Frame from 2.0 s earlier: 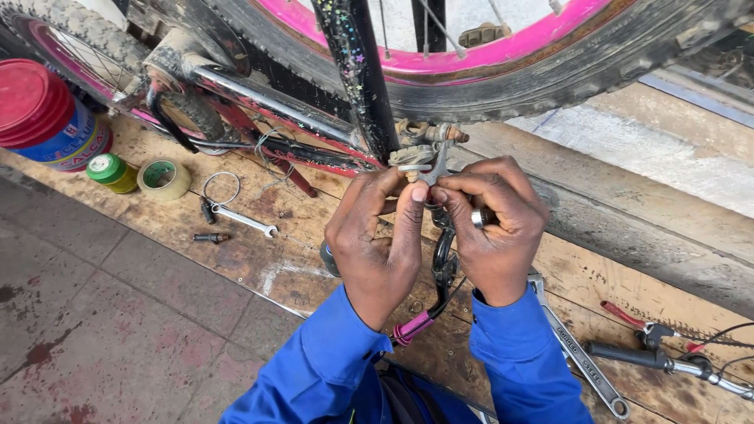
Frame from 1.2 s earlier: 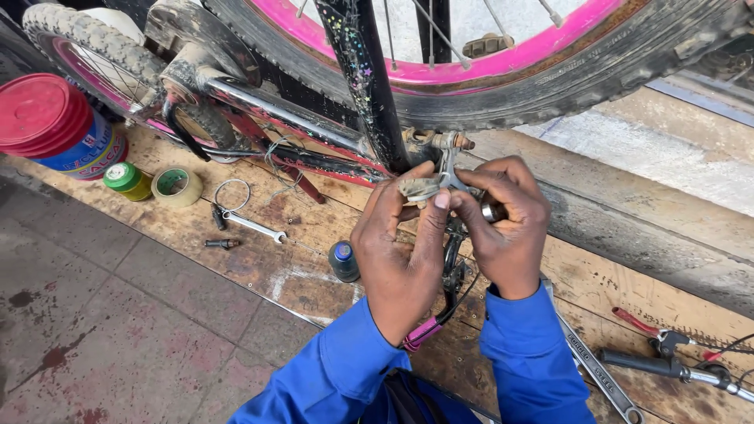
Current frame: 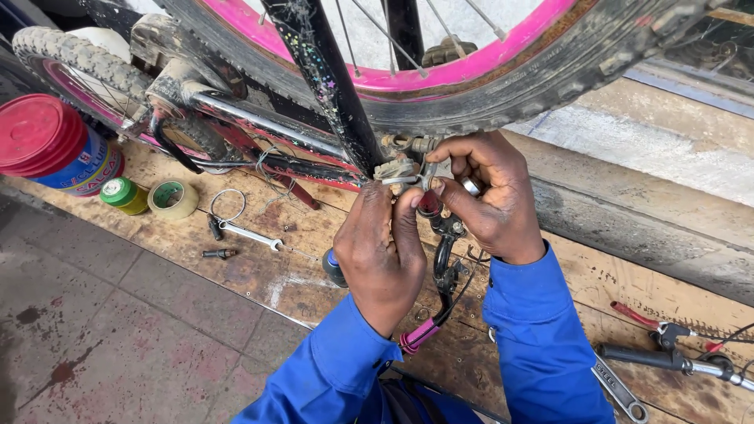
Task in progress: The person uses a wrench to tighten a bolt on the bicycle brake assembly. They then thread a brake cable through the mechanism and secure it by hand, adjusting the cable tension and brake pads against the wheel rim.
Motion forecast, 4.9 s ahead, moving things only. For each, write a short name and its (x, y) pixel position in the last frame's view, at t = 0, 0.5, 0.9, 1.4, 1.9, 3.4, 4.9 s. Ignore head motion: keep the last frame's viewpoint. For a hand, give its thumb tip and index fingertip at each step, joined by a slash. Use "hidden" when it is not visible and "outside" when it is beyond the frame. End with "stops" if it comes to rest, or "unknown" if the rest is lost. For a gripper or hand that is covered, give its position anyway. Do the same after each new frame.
grey metal brake caliper with pads: (424, 171) (418, 166) (414, 169) (420, 161) (418, 160) (444, 153) (406, 137)
bicycle front wheel with pink rim and black fork: (418, 80) (418, 80) (418, 80) (418, 80) (416, 87) (454, 58) (400, 71)
left hand: (410, 193)/(408, 187) (400, 179)/(396, 164) (410, 188)/(405, 180) (408, 175)/(392, 152) (434, 175)/(398, 150) (451, 165)/(436, 201) (294, 100)/(298, 64)
right hand: (434, 178)/(436, 157) (437, 181)/(434, 160) (440, 182)/(436, 161) (449, 180)/(436, 161) (443, 186)/(430, 165) (478, 103)/(475, 106) (398, 130)/(479, 48)

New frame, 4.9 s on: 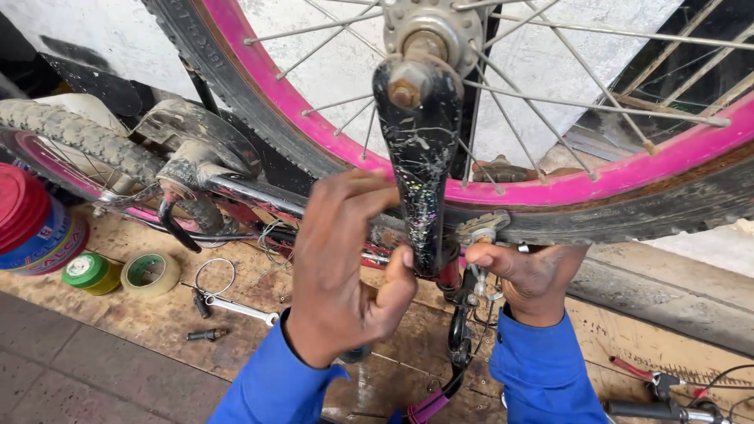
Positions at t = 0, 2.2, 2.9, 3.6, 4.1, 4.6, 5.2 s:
grey metal brake caliper with pads: (479, 253) (472, 235) (473, 239) (476, 237) (475, 240) stops
left hand: (403, 246)/(398, 204) (433, 208)/(457, 159) (409, 190)/(392, 196) (379, 238)/(393, 197) (407, 246)/(423, 207) (409, 261)/(408, 215) (449, 256)/(488, 184)
right hand: (477, 251)/(544, 174) (499, 207)/(541, 185) (465, 224)/(526, 186) (517, 195)/(510, 216) (470, 227)/(507, 199) (472, 233)/(512, 193) (499, 223)/(532, 173)

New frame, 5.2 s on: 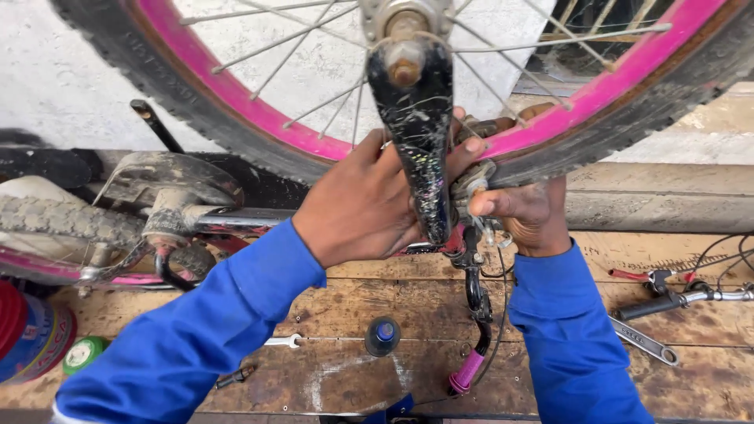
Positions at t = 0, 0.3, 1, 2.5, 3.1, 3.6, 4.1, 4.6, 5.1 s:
grey metal brake caliper with pads: (474, 200) (473, 196) (469, 192) (469, 190) (474, 188) (472, 191) (483, 209) (472, 218) hidden
bicycle front wheel with pink rim and black fork: (459, 153) (459, 153) (459, 153) (458, 142) (461, 139) (500, 139) stops
left hand: (453, 220)/(473, 142) (435, 181)/(462, 138) (456, 184)/(457, 133) (416, 161)/(410, 171) (441, 174)/(439, 145) (404, 188)/(407, 183) (448, 157)/(465, 139) (425, 180)/(405, 165) (455, 182)/(411, 194)
right hand: (489, 175)/(504, 122) (480, 198)/(506, 132) (460, 196)/(509, 131) (502, 189)/(508, 133) (464, 198)/(485, 123) (468, 200)/(494, 129) (477, 196)/(506, 118) (454, 203)/(473, 144) (439, 215)/(453, 175)

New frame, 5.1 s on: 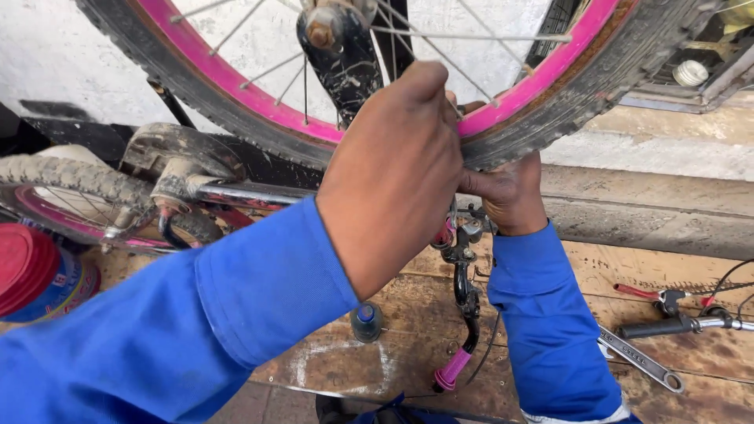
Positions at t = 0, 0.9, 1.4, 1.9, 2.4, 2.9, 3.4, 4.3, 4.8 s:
black brake cable: (502, 271) (502, 271) (502, 271) (502, 271) (511, 277) (507, 278) (507, 281) (500, 334) (507, 286)
left hand: (445, 170)/(403, 179) (464, 141)/(450, 181) (477, 148)/(466, 183) (488, 126)/(495, 152) (476, 123)/(489, 161) (488, 138)/(499, 169) (484, 140)/(497, 168) (487, 131)/(494, 150) (479, 123)/(490, 149)
right hand: (447, 212)/(464, 175) (478, 222)/(497, 194) (515, 186)/(552, 142) (519, 189)/(551, 157) (494, 202)/(518, 228) (507, 198)/(521, 225) (500, 238)/(485, 212) (506, 240)/(509, 224) (496, 208)/(492, 204)

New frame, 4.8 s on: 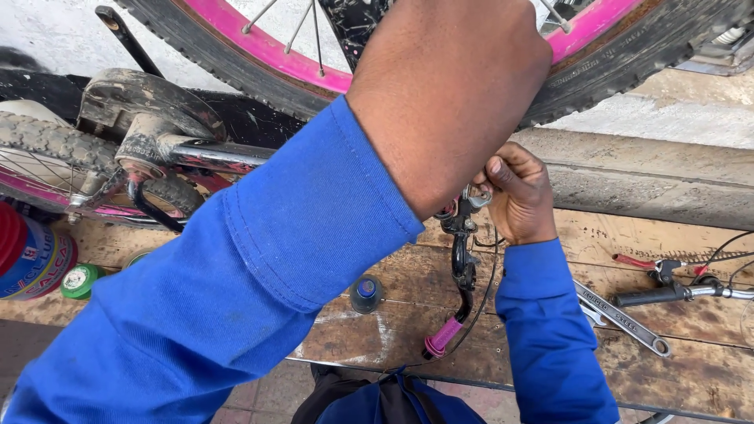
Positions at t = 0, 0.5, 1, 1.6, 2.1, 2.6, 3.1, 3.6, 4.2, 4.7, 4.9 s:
black brake cable: (495, 247) (491, 236) (501, 228) (490, 208) (490, 215) (501, 216) (494, 223) (497, 221) (473, 216) (482, 211) (483, 208)
left hand: (474, 53)/(486, 86) (468, 59)/(483, 88) (485, 62)/(489, 106) (482, 69)/(488, 115) (486, 78)/(490, 126) (493, 78)/(497, 122) (495, 81)/(494, 120) (488, 72)/(492, 129) (473, 68)/(491, 130) stops
right hand: (487, 163)/(483, 159) (471, 153)/(464, 141) (459, 162)/(456, 156) (485, 137)/(484, 134) (494, 158)/(495, 158) (506, 134)/(511, 142) (481, 167)/(495, 182) (538, 103)/(562, 124) (495, 158)/(498, 176) (487, 154)/(492, 164) (486, 156)/(491, 156)

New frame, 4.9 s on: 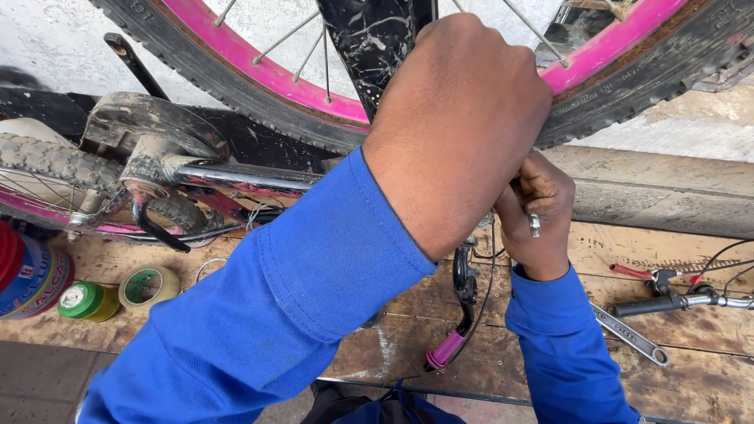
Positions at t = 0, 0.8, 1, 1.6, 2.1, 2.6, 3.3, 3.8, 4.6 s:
black brake cable: (495, 256) (502, 251) (503, 248) (520, 258) stops
small silver wrench: hidden hidden hidden hidden (488, 205) (485, 202) (484, 200) (494, 191) (491, 190)
left hand: (474, 92)/(490, 154) (491, 98)/(491, 149) (478, 92)/(481, 148) (453, 106)/(466, 140) (451, 104)/(464, 163) (462, 107)/(468, 158) (481, 110)/(480, 137) (482, 109)/(483, 133) (450, 97)/(463, 148)
right hand: (485, 177)/(490, 176) (513, 167)/(518, 165) (514, 210)/(515, 214) (494, 281)/(501, 279) (490, 215)/(490, 197) (497, 212)/(489, 195) (497, 208)/(482, 200) (504, 189)/(489, 184) (499, 200)/(477, 204)

